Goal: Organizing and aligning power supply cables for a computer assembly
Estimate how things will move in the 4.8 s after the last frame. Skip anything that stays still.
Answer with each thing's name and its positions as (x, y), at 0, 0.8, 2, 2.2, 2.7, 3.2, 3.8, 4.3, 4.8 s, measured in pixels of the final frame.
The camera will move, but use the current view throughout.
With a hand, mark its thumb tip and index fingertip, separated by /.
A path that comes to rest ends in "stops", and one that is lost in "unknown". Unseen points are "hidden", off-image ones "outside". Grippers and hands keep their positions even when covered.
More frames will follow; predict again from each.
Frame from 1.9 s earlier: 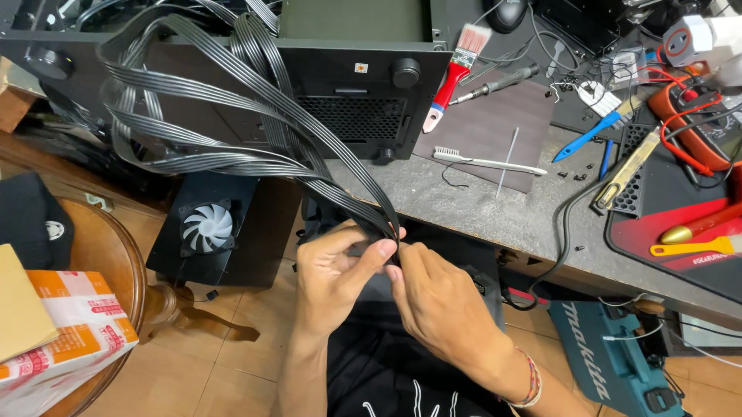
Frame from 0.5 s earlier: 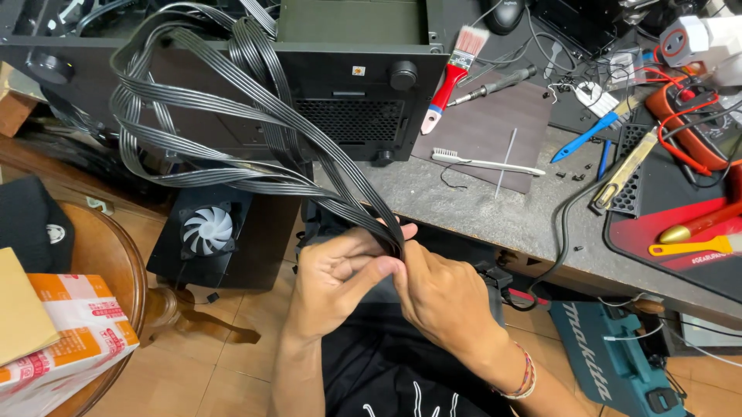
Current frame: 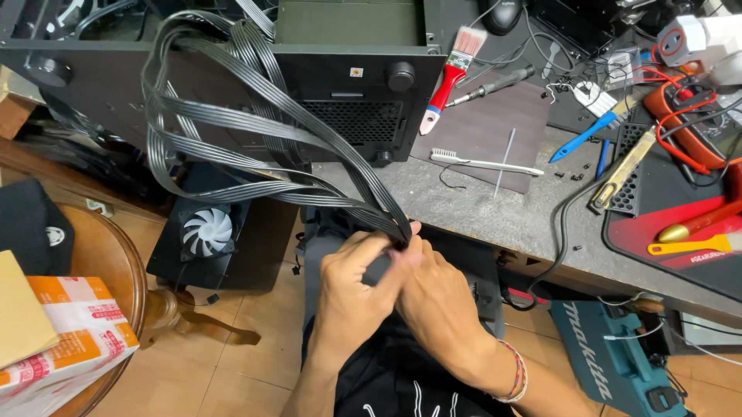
black ribbon power cable bundle: (322, 195) (316, 180) (314, 183) (326, 167) (320, 161) (323, 172) (319, 171) (308, 174) (309, 176)
left hand: (414, 254)/(393, 264) (392, 253)/(398, 257) (392, 236)/(390, 221) (394, 231)/(402, 205) (384, 227)/(399, 217) (398, 235)/(401, 235) (387, 235)/(390, 241) (381, 238)/(383, 239) (356, 237)/(352, 244)
right hand: (400, 267)/(401, 247) (396, 262)/(406, 287) (407, 249)/(416, 289) (404, 241)/(411, 284) (397, 239)/(394, 280) (406, 230)/(401, 270) (408, 234)/(385, 268) (413, 236)/(383, 274) (389, 240)/(382, 280)

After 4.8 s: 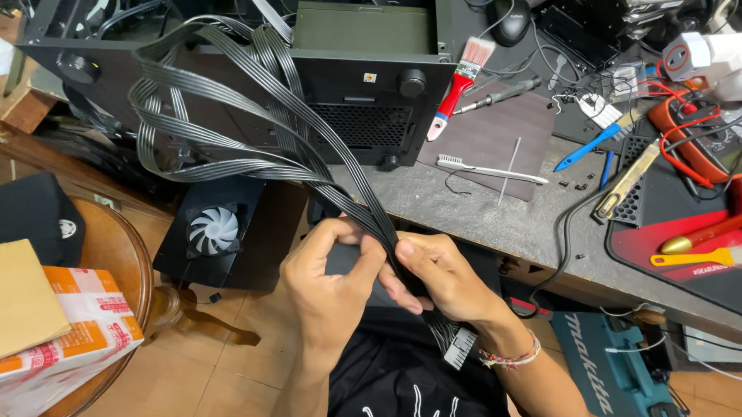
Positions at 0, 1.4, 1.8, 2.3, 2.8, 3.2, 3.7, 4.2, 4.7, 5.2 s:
black ribbon power cable bundle: (322, 180) (329, 173) (324, 174) (327, 173) (321, 168) (329, 173) (322, 175) (322, 176) (324, 165) (329, 168)
left hand: (366, 240)/(362, 247) (392, 229)/(405, 211) (389, 237)/(399, 211) (395, 239)/(399, 228) (384, 237)/(395, 242) (390, 232)/(404, 235) (385, 237)/(398, 233) (373, 234)/(389, 208) (373, 215)/(385, 214) (397, 223)/(410, 207)
right hand: (398, 244)/(390, 283) (397, 248)/(382, 230) (393, 246)/(388, 277) (404, 259)/(376, 284) (398, 268)/(393, 307) (378, 278)/(395, 302) (403, 264)/(382, 306) (392, 257)/(400, 287) (395, 256)/(404, 286) (408, 250)/(411, 282)

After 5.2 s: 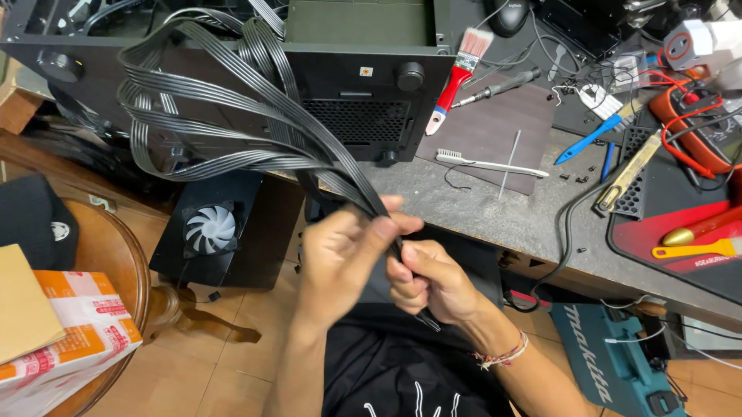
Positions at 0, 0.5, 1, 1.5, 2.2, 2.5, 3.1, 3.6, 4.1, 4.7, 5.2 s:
black ribbon power cable bundle: (322, 166) (293, 155) (263, 154) (261, 144) (222, 168) (283, 181) (205, 206) (182, 211) (182, 215) (269, 172) (273, 175)
left hand: (393, 221)/(406, 204) (374, 230)/(400, 243) (338, 208)/(357, 226) (322, 204)/(340, 209) (287, 253)/(332, 285) (341, 239)/(361, 262) (265, 290)/(317, 309) (236, 292)/(291, 312) (241, 301)/(298, 320) (301, 231)/(322, 274) (320, 245)/(338, 287)
right hand: (405, 247)/(409, 280) (386, 288)/(394, 297) (381, 305)/(418, 314) (381, 324)/(409, 315) (395, 301)/(400, 307) (439, 367)/(420, 342) (472, 234)/(447, 274) (488, 243)/(448, 302) (507, 230)/(451, 291) (459, 290)/(464, 331) (462, 209)/(430, 286)

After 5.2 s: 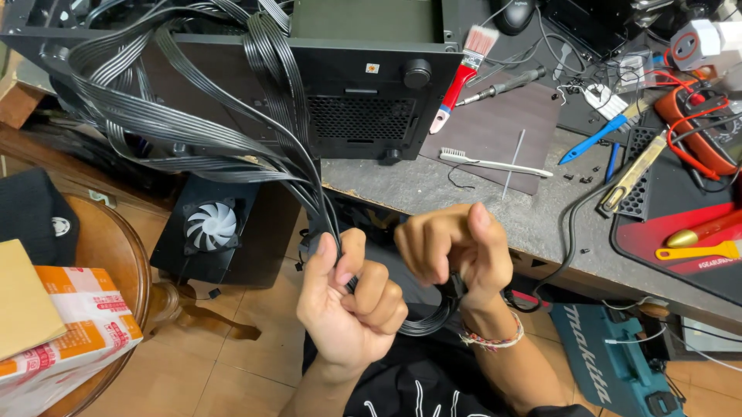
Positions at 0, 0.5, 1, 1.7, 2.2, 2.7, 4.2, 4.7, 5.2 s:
black ribbon power cable bundle: (284, 169) (269, 176) (178, 212) (161, 220) (168, 210) (180, 202) (298, 169) (292, 193) (303, 189)
left hand: (329, 240)/(346, 282) (313, 248)/(335, 289) (222, 301)/(279, 317) (228, 312)/(272, 321) (248, 279)/(286, 306) (238, 270)/(289, 288) (362, 225)/(382, 204) (375, 247)/(383, 225) (394, 248)/(400, 229)
right hand: (474, 205)/(439, 282) (455, 198)/(422, 253) (430, 249)/(407, 247) (414, 293)/(415, 253) (403, 288)/(420, 252) (386, 273)/(386, 257) (424, 251)/(438, 274) (417, 253)/(445, 286) (414, 263)/(447, 295)

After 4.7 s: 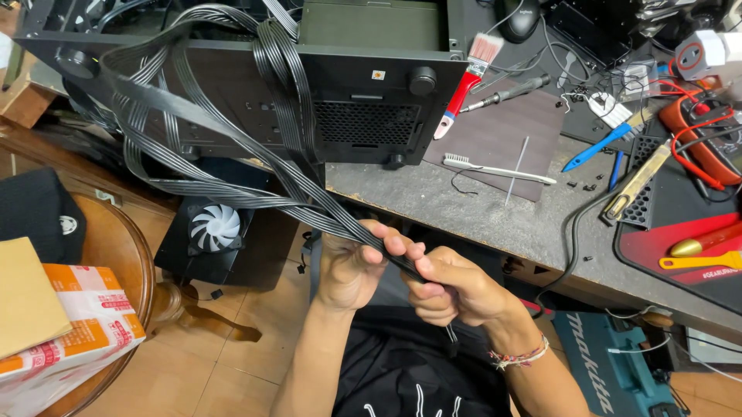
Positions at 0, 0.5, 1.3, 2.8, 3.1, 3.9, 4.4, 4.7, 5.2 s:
black ribbon power cable bundle: (296, 197) (306, 193) (312, 183) (332, 182) (330, 188) (341, 166) (338, 161) (340, 159) (345, 161)
black twist tie: (454, 186) (454, 186) (454, 186) (454, 186) (454, 186) (454, 186) (454, 186) (459, 185) (433, 249)
left hand: (376, 252)/(384, 230) (395, 254)/(401, 235) (399, 252)/(412, 243) (457, 254)/(471, 232) (472, 261)/(473, 239) (425, 241)/(446, 238) (412, 237)/(431, 242) (412, 229)/(429, 249) (419, 220)/(432, 212)
right hand: (418, 259)/(446, 292) (415, 268)/(447, 301) (419, 263)/(446, 290) (478, 241)/(441, 252) (461, 256)/(454, 274) (439, 258)/(430, 256) (470, 242)/(444, 243) (470, 195)/(472, 194) (439, 278)/(434, 281)

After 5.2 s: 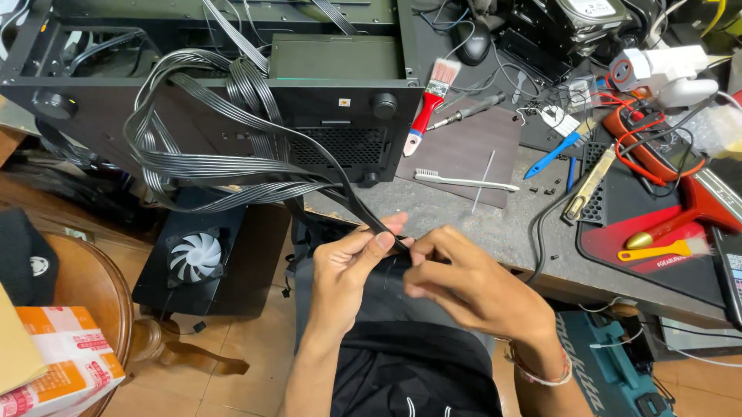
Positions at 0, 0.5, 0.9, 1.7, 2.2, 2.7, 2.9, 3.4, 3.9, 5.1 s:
black twist tie: (406, 259) (404, 242) (405, 242) (407, 248) (410, 244) (413, 263) (413, 266) (402, 268) (399, 263) (412, 257)
left hand: (390, 233)/(402, 225) (395, 240)/(405, 233) (394, 241)/(404, 234) (392, 239)/(401, 230) (390, 245)/(408, 251) (388, 241)/(405, 252) (390, 246)/(404, 252) (390, 247)/(403, 259) (394, 249)/(405, 253) (404, 264)/(404, 258)
right hand: (412, 286)/(408, 289) (416, 245)/(408, 248) (424, 239)/(419, 242) (409, 259)/(411, 251) (418, 243)/(422, 247) (408, 277)/(423, 236) (410, 275)/(411, 250) (413, 281)/(405, 269) (400, 270)/(414, 267) (420, 254)/(419, 262)

